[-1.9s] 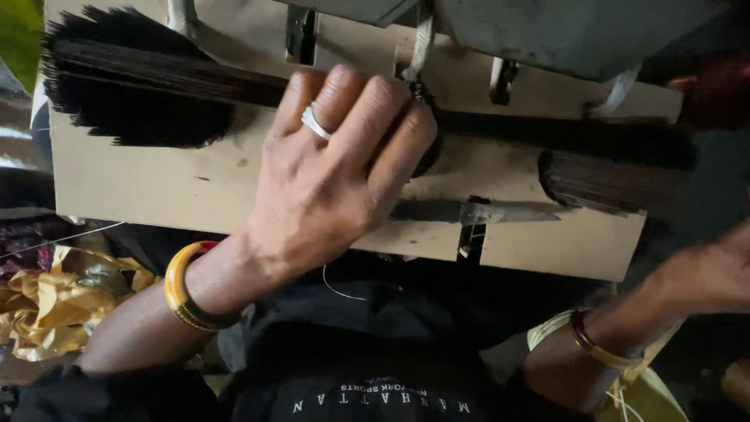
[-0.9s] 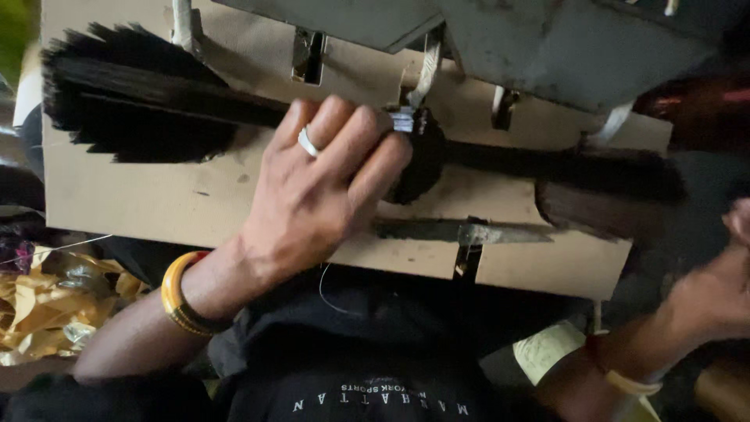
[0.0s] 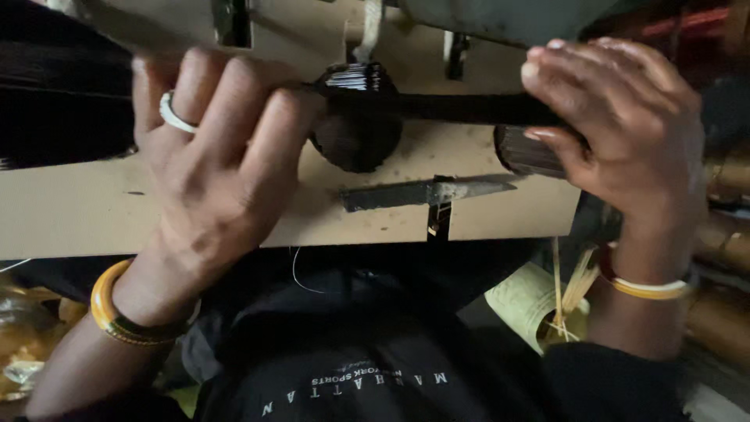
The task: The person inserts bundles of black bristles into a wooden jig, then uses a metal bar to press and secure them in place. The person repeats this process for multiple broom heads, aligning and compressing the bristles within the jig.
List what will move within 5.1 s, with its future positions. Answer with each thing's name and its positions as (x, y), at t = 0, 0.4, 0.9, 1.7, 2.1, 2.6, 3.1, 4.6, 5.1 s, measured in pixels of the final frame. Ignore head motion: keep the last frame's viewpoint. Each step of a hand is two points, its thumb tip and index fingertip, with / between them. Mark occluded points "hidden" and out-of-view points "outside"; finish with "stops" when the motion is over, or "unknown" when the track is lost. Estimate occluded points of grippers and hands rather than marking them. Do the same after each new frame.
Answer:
knife with taped handle: (429, 192) (429, 192) (429, 192) (429, 192) (429, 192) (429, 192) (429, 192) (531, 201) (522, 201)
thin gray metal strip: (352, 105) (360, 100) (355, 86) (361, 86) (345, 94) (340, 78) (329, 87) (345, 78) (345, 78)
left hand: (287, 109)/(290, 106) (288, 111)/(293, 102) (276, 106)/(283, 99) (268, 99)/(279, 93) (213, 79)/(219, 67) (179, 77)/(187, 78) (169, 113)/(179, 102) outside unknown
right hand: (518, 139)/(533, 68) (527, 130)/(523, 81) (525, 130)/(522, 67) (466, 139)/(491, 37) (509, 114)/(489, 75) (488, 114)/(455, 86) (475, 105)/(441, 99) (514, 195)/(529, 165) outside

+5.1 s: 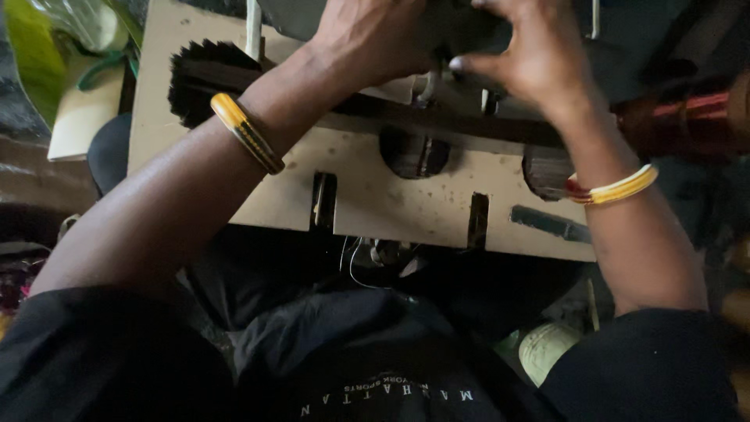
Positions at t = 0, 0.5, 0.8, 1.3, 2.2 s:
thin gray metal strip: hidden hidden hidden (366, 172) (383, 134)
right hand: (460, 67)/(480, 8) (485, 47)/outside (512, 217)/(528, 197) (474, 217)/(476, 212) (453, 188)/(467, 179)

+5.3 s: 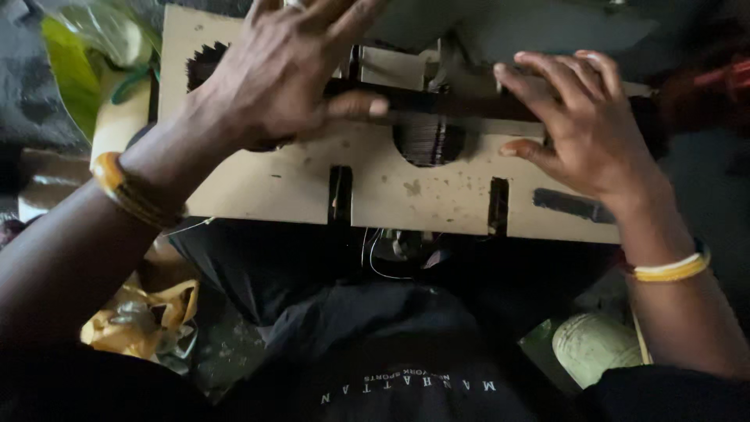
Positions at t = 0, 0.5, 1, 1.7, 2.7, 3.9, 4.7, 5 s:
thin gray metal strip: hidden hidden hidden (433, 146) (434, 139) (434, 139) (450, 135) (447, 144)
left hand: (376, 108)/outside (415, 39)/outside (432, 57)/(431, 21) (443, 131)/(498, 115) (451, 148)/(497, 104) (456, 138)/(510, 97) (486, 138)/(518, 88) (407, 136)/(461, 108)

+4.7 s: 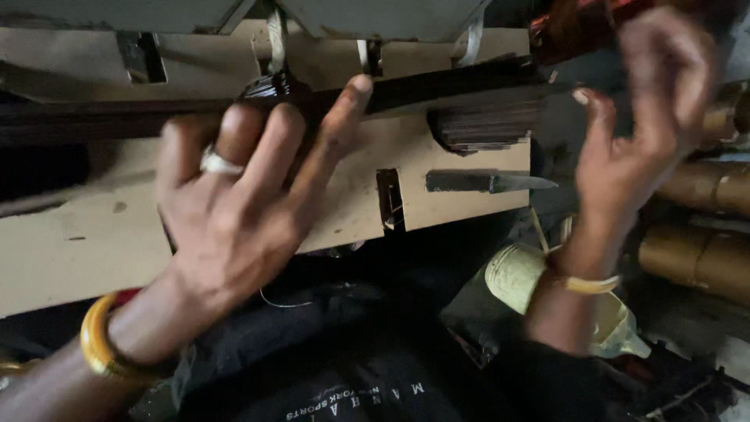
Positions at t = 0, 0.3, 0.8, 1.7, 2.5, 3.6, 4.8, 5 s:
knife with taped handle: (490, 182) (490, 182) (490, 182) (490, 182) (490, 182) (490, 182) (548, 200) (511, 157)
thin gray metal strip: (287, 141) (303, 140) (310, 136) (304, 142) (279, 129) (291, 123) (259, 132) (243, 129)
left hand: (338, 133)/(354, 68) (231, 151)/(291, 103) (270, 137)/(316, 89) (308, 139)/(360, 98) (259, 121)/(261, 100) (276, 132)/(271, 113) (259, 97)/(255, 111) (253, 104)/(246, 111)
right hand: (595, 82)/(623, 49) (540, 118)/(529, 135) (532, 117)/(534, 113) (527, 115)/(529, 123) (562, 84)/(555, 80) (569, 84)/(557, 81) (561, 204)/(587, 185) (535, 169)/(575, 145)

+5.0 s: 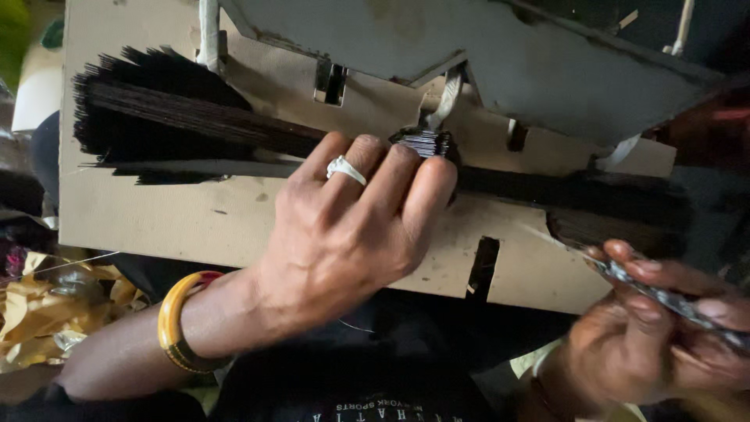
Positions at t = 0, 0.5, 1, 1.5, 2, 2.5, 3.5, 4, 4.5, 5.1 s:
knife with taped handle: (633, 281) (586, 268) (542, 299) (529, 282) (486, 294) (442, 241) stops
thin gray metal strip: (404, 188) (397, 188) (397, 187) (404, 165) (408, 151) (414, 152) (414, 137) (414, 122) hidden hidden
left hand: (421, 168)/(416, 175) (416, 174)/(417, 175) (412, 185)/(417, 164) (397, 172)/(405, 150) (389, 173)/(404, 142) (374, 151)/(357, 53) (370, 141)/(388, 9) (434, 34)/outside unknown
right hand: (648, 296)/(710, 295) (599, 271)/(649, 258) (593, 338)/(570, 307) (545, 303)/(558, 290) (501, 280)/(498, 252) (564, 214)/(572, 169) (516, 189)/(521, 137) (486, 46)/outside (567, 89)/(645, 20) (484, 256)/(491, 242)

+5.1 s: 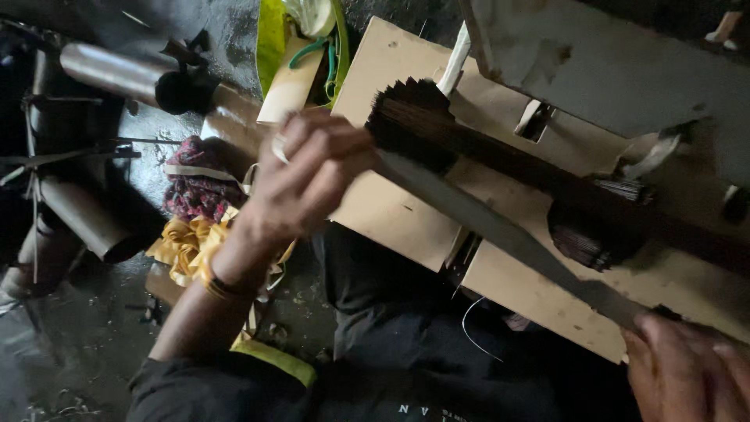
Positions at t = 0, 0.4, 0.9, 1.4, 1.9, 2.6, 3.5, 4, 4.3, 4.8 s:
thin gray metal strip: (521, 246) (534, 201) (544, 196) (564, 190) (556, 206) (550, 198) (555, 194) (551, 192) (560, 201) (607, 200)
left hand: (386, 156)/(387, 149) (373, 88)/(357, 97) (366, 85)/(349, 85) (362, 61)/(345, 69) (394, 135)/(372, 114) (387, 137)/(371, 120) (390, 139)/(372, 123) (389, 138)/(371, 126) (390, 136)/(371, 121) (395, 112)/(378, 88)
right hand: (645, 340)/(659, 327) (622, 288)/(646, 285) (620, 270)/(656, 265) (634, 253)/(674, 241) (614, 292)/(658, 292) (624, 283)/(662, 289) (627, 276)/(666, 281) (615, 271)/(657, 274) (622, 265)/(662, 266) (695, 258)/outside

